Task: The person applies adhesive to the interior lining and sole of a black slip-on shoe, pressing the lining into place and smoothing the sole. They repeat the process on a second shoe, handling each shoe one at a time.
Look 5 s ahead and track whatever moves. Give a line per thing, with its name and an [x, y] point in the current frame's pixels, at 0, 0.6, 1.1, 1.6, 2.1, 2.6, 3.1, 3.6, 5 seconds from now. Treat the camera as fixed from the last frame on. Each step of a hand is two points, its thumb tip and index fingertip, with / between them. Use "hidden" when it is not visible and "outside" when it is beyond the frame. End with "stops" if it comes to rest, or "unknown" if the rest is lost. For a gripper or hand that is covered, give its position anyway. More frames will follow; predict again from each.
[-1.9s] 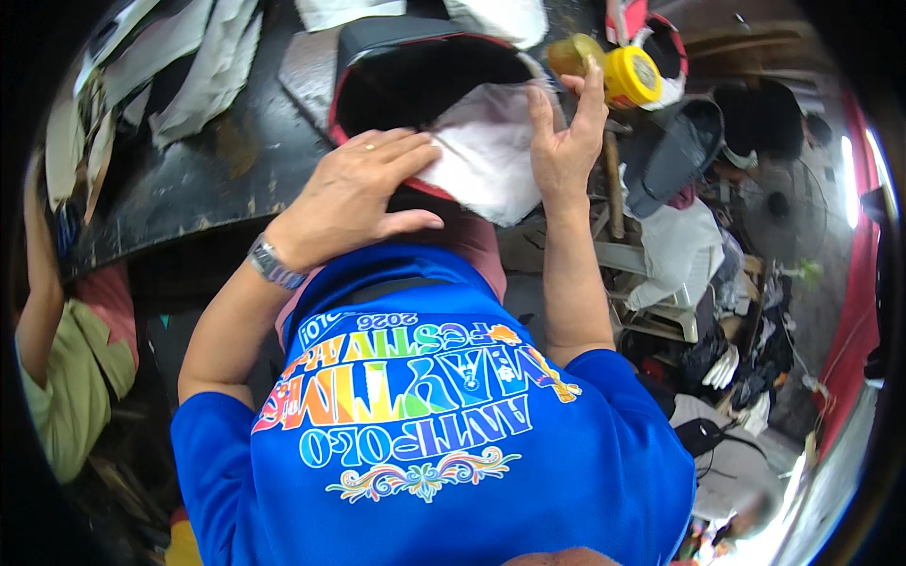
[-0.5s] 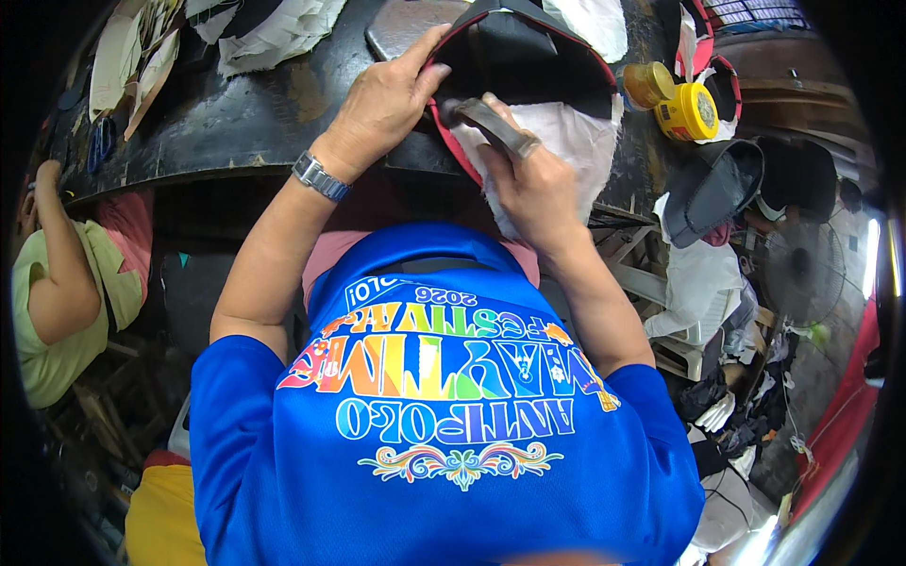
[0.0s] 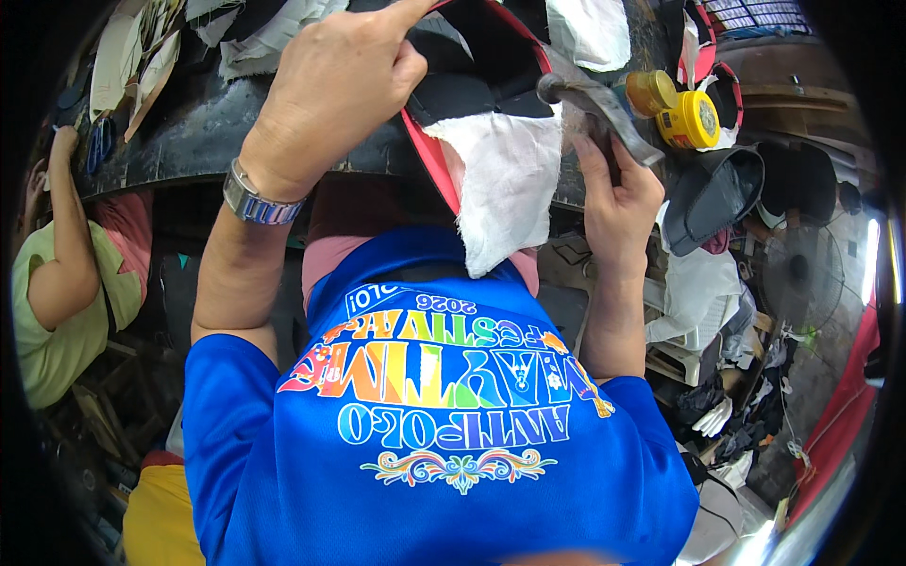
black and red shoe upper with white lining: [488, 120] [481, 124] [522, 106] outside stops
black and red shoe upper with white lining: [695, 42] [695, 42] [695, 42] [695, 42] [693, 39] outside [604, 43] [455, 131] [526, 84]
wooden-handled hammer: [602, 127] [588, 149] [657, 180] [642, 186] stops
left hand: [406, 50]/[426, 0] [422, 69]/[429, 17] [450, 39]/outside [540, 36]/outside unknown
right hand: [573, 141]/[585, 110] [572, 167]/[586, 134] [633, 167]/[674, 146] [711, 59]/[739, 54] [711, 19]/[721, 4] [752, 44]/[764, 3] [695, 9]/outside [494, 16]/outside [548, 114]/[614, 68]

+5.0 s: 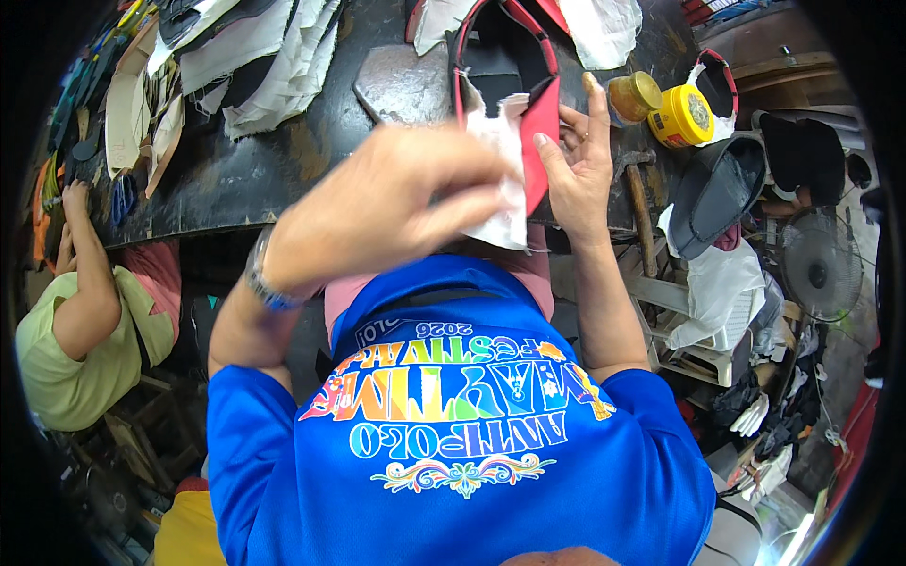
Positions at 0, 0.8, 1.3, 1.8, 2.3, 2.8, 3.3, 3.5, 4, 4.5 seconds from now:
black and red shoe upper with white lining: [503, 113] [481, 142] [475, 154] [475, 145] [471, 146] [472, 146] [470, 148] [465, 147] [460, 138] [465, 143]
left hand: [491, 202]/[497, 178] [485, 116]/[487, 100] [503, 115]/[498, 103] [490, 92]/[476, 90] [494, 103]/[479, 94] [485, 116]/[483, 90] [487, 126]/[493, 97] [481, 142]/[481, 132] [471, 165]/[488, 146] [478, 153]/[485, 131]
right hand: [531, 138]/[590, 79] [527, 126]/[559, 75] [519, 140]/[551, 80] [508, 114]/[531, 53] [510, 114]/[537, 54] [518, 110]/[538, 39] [518, 117]/[515, 53] [519, 117]/[515, 56] [523, 124]/[512, 64] [539, 141]/[523, 100]

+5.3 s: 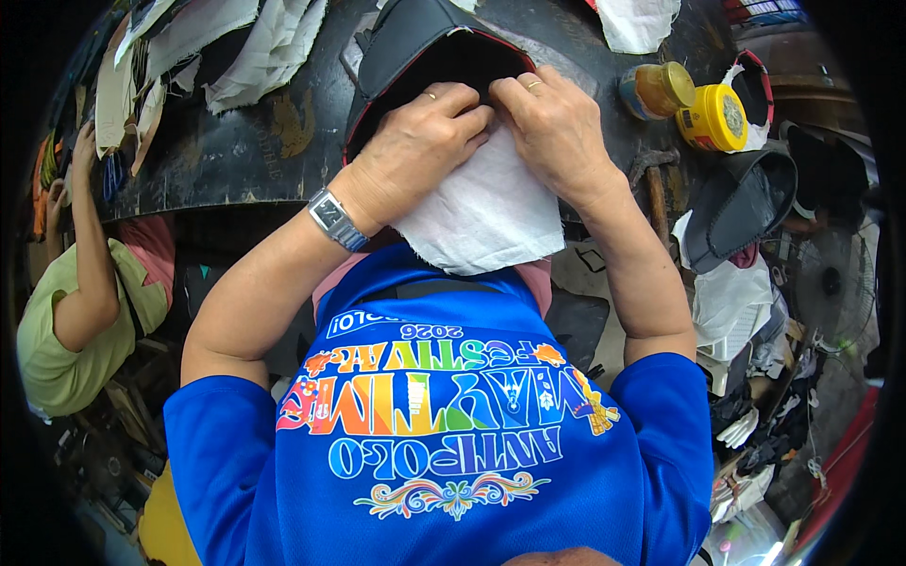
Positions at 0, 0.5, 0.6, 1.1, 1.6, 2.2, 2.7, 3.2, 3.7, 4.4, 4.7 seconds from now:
black and red shoe upper with white lining: [460, 125] [458, 127] [457, 130] [458, 127] [454, 130] [468, 123] [479, 124] [479, 121] [487, 122] [470, 127] [511, 102]
wooden-handled hammer: [655, 191] [655, 191] [655, 191] [655, 191] [655, 191] [655, 191] [659, 188] [544, 130] [607, 104] [660, 184] [658, 189]
left hand: [477, 138]/[488, 113] [464, 147]/[487, 122] [462, 150]/[487, 124] [474, 144]/[486, 120] [474, 142]/[487, 114] [477, 142]/[494, 108] [488, 131]/[503, 87] [482, 130]/[497, 59] [486, 132]/[494, 66] [362, 142]/[400, 129] [450, 129]/[470, 127]
right hand: [506, 109]/[502, 97] [504, 101]/[502, 85] [509, 109]/[505, 90] [506, 112]/[503, 99] [516, 136]/[504, 117] [509, 142]/[536, 74] [656, 218]/[680, 173] [544, 145]/[551, 124] [589, 126]/[599, 83] [646, 176]/[691, 141] [611, 98]/[631, 24]

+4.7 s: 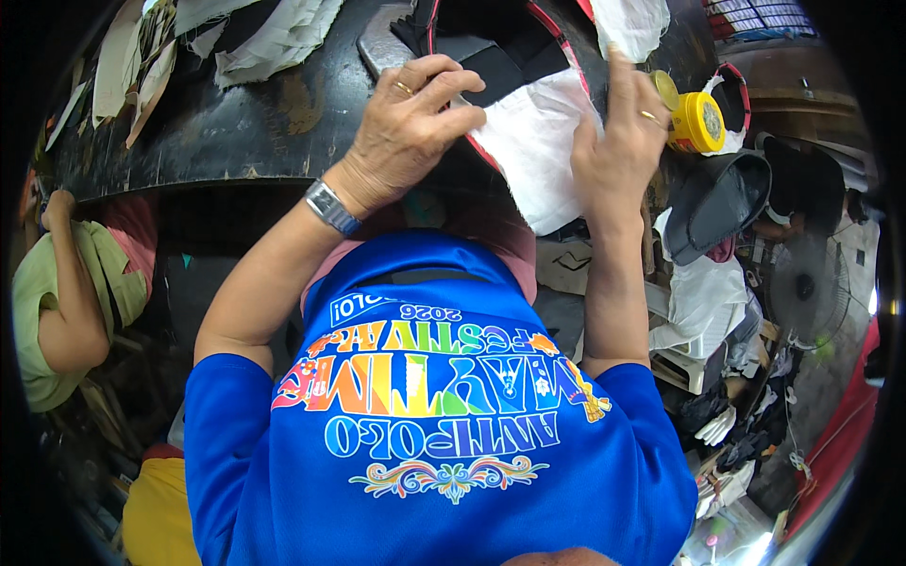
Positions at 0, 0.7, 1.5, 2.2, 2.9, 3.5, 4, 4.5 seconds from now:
black and red shoe upper with white lining: [517, 96] [483, 91] [487, 92] [481, 78] [493, 82] [493, 93] [478, 94] [449, 93]
left hand: [455, 119]/[476, 118] [467, 137]/[460, 98] [464, 116]/[460, 92] [465, 116]/[464, 104] [479, 77]/[466, 69] [476, 100]/[466, 77] [456, 114]/[459, 73] [444, 119]/[457, 92]
right hand: [606, 99]/[631, 35] [518, 139]/[525, 64] [478, 150]/[496, 76] [521, 107]/[548, 63] [500, 126]/[526, 65] [466, 176]/[432, 142] [494, 91]/[481, 50] [492, 106]/[485, 90]

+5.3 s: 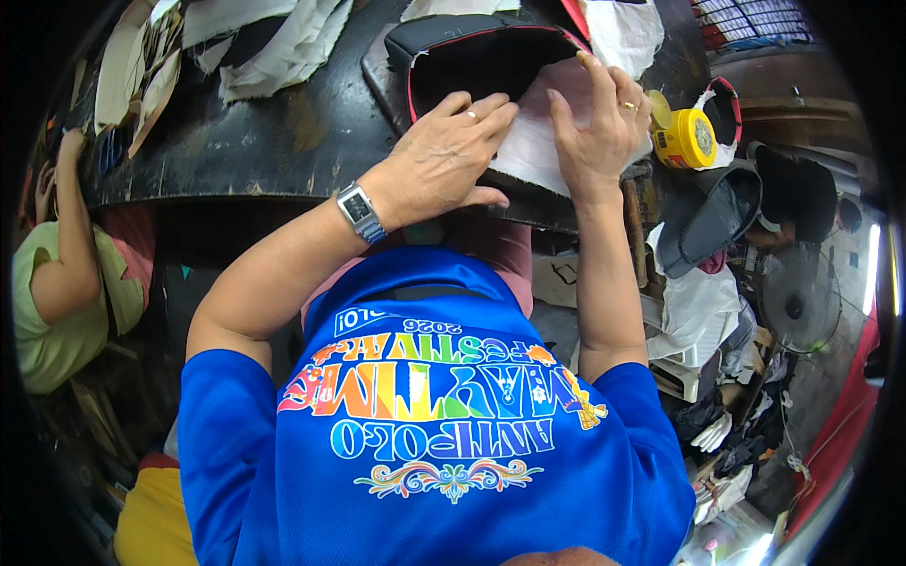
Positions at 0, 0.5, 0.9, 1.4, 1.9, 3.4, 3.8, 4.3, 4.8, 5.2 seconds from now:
black and red shoe upper with white lining: [510, 96] [531, 101] [536, 106] [547, 117] hidden [509, 126] [501, 131] [506, 139] [493, 142] [480, 145]
wooden-handled hammer: [633, 205] hidden hidden hidden hidden [514, 153] [541, 144] [623, 124] [637, 179] [633, 191]
left hand: [499, 198]/[508, 125] [445, 222]/[513, 154] [528, 244]/[546, 199] outside/[626, 532] [461, 209]/[560, 111] [420, 87]/[433, 29] [424, 84]/[441, 39] [429, 79]/[445, 40] [456, 97]/[445, 25] [425, 132]/[414, 79]
right hand: [561, 90]/[584, 56] [559, 71]/[564, 63] [568, 93]/[576, 76] [618, 154]/[658, 133] [631, 201]/[658, 183] [498, 155]/[505, 127] [532, 160]/[539, 143] [605, 147]/[609, 123] [618, 184]/[623, 164] [588, 175]/[616, 146]

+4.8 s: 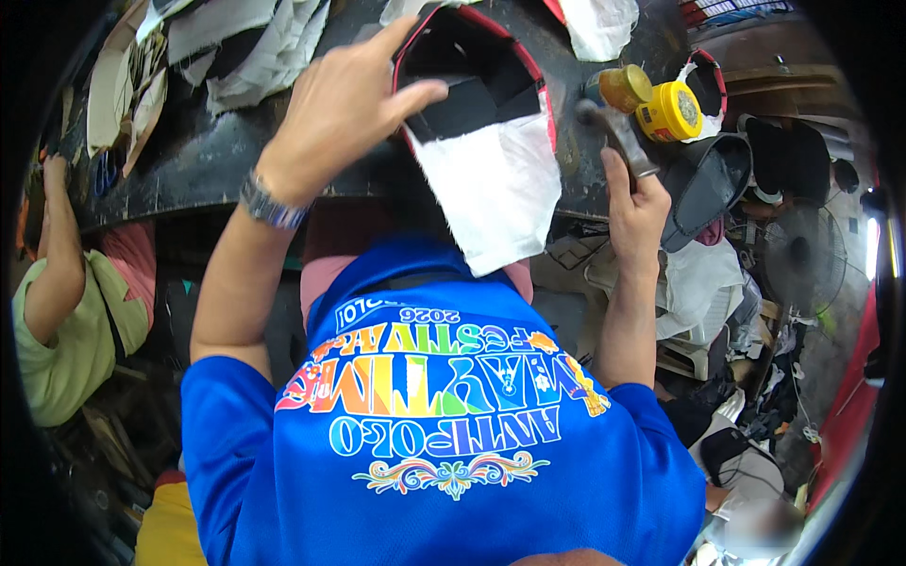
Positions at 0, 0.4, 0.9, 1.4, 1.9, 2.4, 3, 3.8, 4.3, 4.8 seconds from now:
black and red shoe upper with white lining: [477, 130] [465, 135] outside [536, 9] stops
black and red shoe upper with white lining: [705, 92] [705, 92] [705, 92] [703, 85] [723, 51] [475, 109] [437, 145] stops
wooden-handled hammer: [623, 153] [620, 166] [617, 181] stops
left hand: [434, 87]/[417, 19] [408, 125]/[394, 75] [410, 125]/[426, 88] [408, 145]/[414, 127] [406, 143]/[413, 126] [348, 70]/[359, 30] [479, 111]/[504, 91] [492, 124]/[473, 96] [478, 118]/[475, 106] [477, 114]/[469, 100]
right hand: [605, 160]/[608, 140] [575, 154]/[600, 124] outside [666, 75]/[702, 59] [738, 45]/[764, 32] [458, 187]/[418, 132] [497, 126]/[531, 70] [510, 138]/[511, 107] [488, 140]/[518, 84] [492, 130]/[510, 81]

